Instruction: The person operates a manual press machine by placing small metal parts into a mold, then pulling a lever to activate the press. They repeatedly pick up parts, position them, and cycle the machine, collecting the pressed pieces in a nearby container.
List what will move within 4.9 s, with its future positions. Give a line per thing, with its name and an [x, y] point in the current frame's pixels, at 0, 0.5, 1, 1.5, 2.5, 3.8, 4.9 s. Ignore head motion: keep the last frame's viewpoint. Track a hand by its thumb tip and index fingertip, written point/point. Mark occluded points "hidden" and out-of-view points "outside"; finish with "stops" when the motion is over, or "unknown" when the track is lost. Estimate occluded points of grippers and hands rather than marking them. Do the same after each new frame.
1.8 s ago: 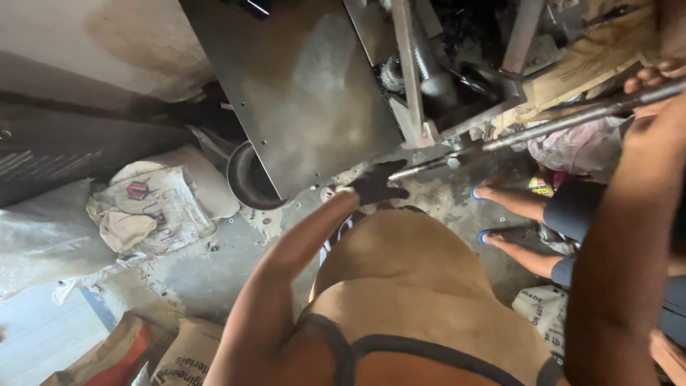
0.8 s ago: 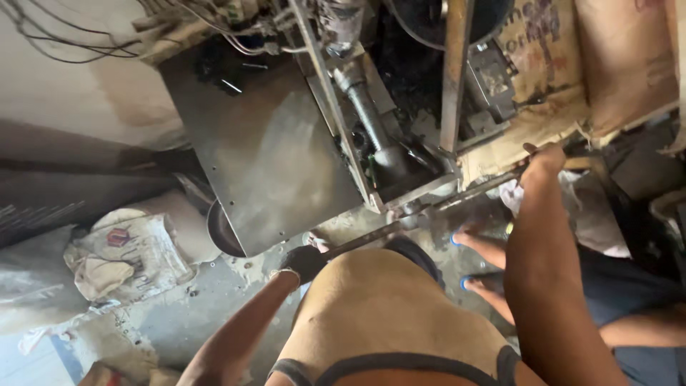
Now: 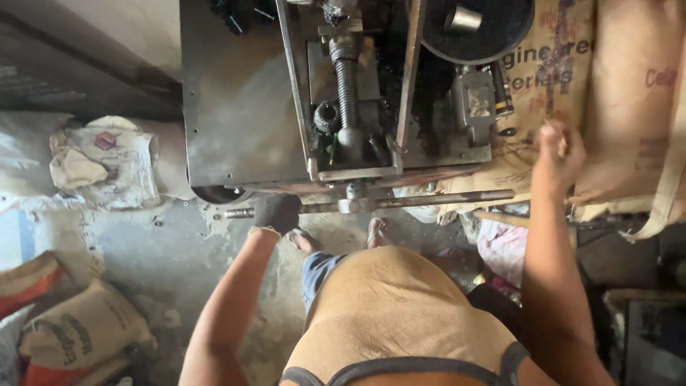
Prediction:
long steel vise handle bar: [367, 204] [355, 199] [349, 204] [349, 204] [349, 204] [351, 203] [363, 208]
black press control lever: [501, 91] [464, 83] [459, 80] [463, 81] [468, 80] [472, 80] [511, 93]
left hand: [293, 211]/[293, 211] [281, 211]/[279, 209] [300, 216]/[284, 214] [299, 215]/[286, 216] [298, 214]/[286, 216] [302, 214]/[291, 213] [309, 215]/[302, 213]
right hand: [541, 132]/[543, 130] [459, 82]/[463, 72] [452, 76]/[456, 69] [453, 76]/[456, 71] [458, 75]/[461, 66] [464, 74]/[463, 67] [488, 119]/[503, 106]

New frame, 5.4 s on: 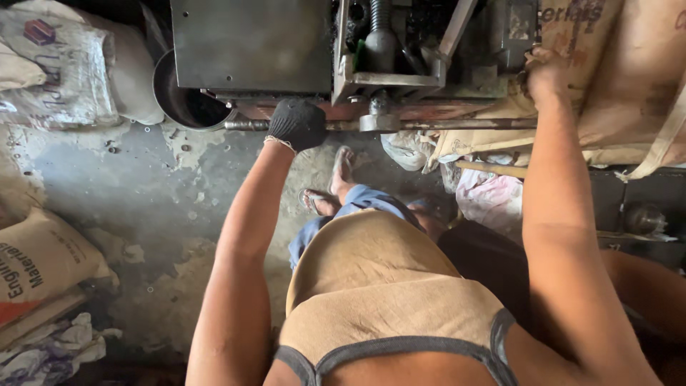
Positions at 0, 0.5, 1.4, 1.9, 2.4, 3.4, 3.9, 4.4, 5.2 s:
long steel vise handle bar: [382, 124] [387, 135] [396, 142] [386, 133] [377, 127] [433, 149] [411, 140] [418, 138] [394, 123]
left hand: [322, 128]/[316, 125] [286, 127]/[273, 124] [287, 133]/[278, 126] [282, 126]/[272, 120] [276, 117]/[263, 116] [311, 136]/[310, 133] [244, 78]/[250, 72] [243, 81]/[251, 80] outside
right hand: [529, 61]/[527, 55] [548, 64]/[545, 48] outside unknown

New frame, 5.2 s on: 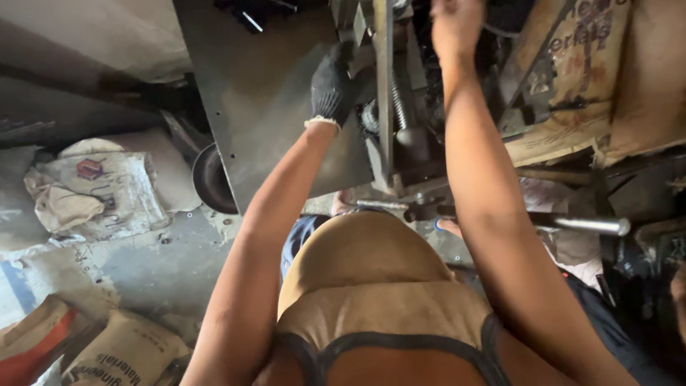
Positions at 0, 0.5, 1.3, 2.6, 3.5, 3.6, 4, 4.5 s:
metal mold top half with pins: [349, 59] [325, 98] [287, 159] [317, 157] [277, 179] [274, 180] [276, 176] [279, 175]
metal mold cavity plate: hidden hidden [296, 161] [333, 163] [311, 155] stops
thin metal pick tool: hidden hidden [431, 154] [430, 156] [330, 158] [332, 153] [333, 147] hidden
left hand: [370, 70]/[348, 44] [344, 35]/[319, 9] [306, 180]/[264, 144] [328, 179]/[332, 125] [294, 200]/[257, 155] [288, 203]/[252, 153] [294, 202]/[244, 150] [296, 203]/[252, 151]

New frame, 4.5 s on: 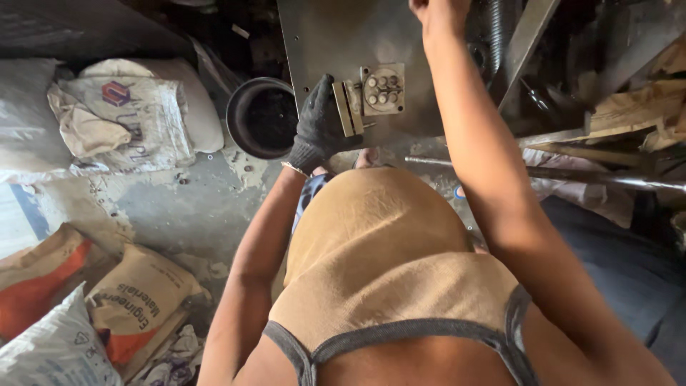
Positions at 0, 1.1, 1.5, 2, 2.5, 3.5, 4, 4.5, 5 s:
long steel vise handle bar: [541, 174] [541, 174] [541, 174] [541, 174] [541, 174] [541, 174] [559, 158] [449, 159] [541, 161]
metal mold top half with pins: [348, 107] [356, 97] [367, 82] outside hidden hidden hidden hidden hidden
metal mold cavity plate: [383, 89] [375, 100] [379, 92] outside hidden hidden hidden hidden hidden
left hand: [362, 140]/[325, 77] [359, 133]/[347, 74] [380, 104]/[356, 77] outside outside outside [356, 113]/[352, 97] [357, 127]/[358, 112] [432, 178]/[438, 152]
right hand: outside [376, 127]/[372, 74] [476, 121]/[486, 91] [515, 86]/[526, 76] [508, 89]/[516, 79] [526, 84]/[523, 77] [586, 167]/[597, 155] [443, 175]/[432, 164] outside/[667, 160]

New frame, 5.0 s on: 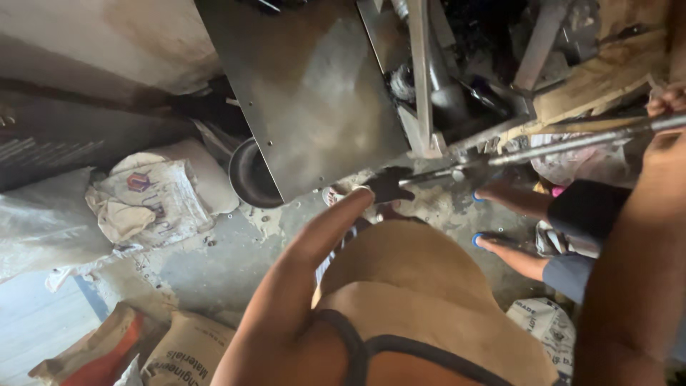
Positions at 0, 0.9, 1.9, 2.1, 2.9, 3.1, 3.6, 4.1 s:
long steel vise handle bar: [520, 157] [457, 170] [461, 163] [448, 164] [447, 171] [449, 171] [451, 169] [459, 171]
black press control lever: hidden outside outside [553, 0] outside outside outside outside
left hand: [415, 199]/[416, 172] [348, 213]/[338, 214] [400, 200]/[398, 196] [392, 201]/[388, 197] [405, 205]/[388, 208] [406, 203]/[390, 208] [407, 201]/[393, 206] [414, 199]/[397, 208]
right hand: [672, 117]/[650, 125] [620, 85]/[598, 90] [644, 30]/[654, 18] [596, 12]/outside outside outside outside outside

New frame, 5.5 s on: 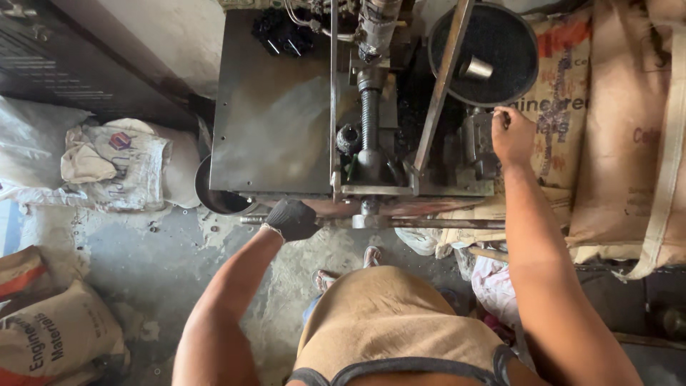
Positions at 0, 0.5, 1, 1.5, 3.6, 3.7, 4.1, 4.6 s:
long steel vise handle bar: [373, 222] [380, 224] [383, 229] [390, 221] [394, 225] [391, 221] [384, 219] [404, 230]
black press control lever: [503, 120] [510, 119] [521, 128] [535, 144] hidden hidden hidden hidden
left hand: [317, 226]/[306, 224] [321, 226]/[309, 227] [319, 228]/[310, 229] [329, 227]/[322, 223] [302, 226]/[292, 222] [300, 224]/[289, 220] [293, 221]/[284, 218] [293, 231]/[287, 232]
right hand: [499, 112]/[497, 107] [517, 106]/[509, 102] [537, 112]/[524, 109] [529, 164]/[526, 157] unknown

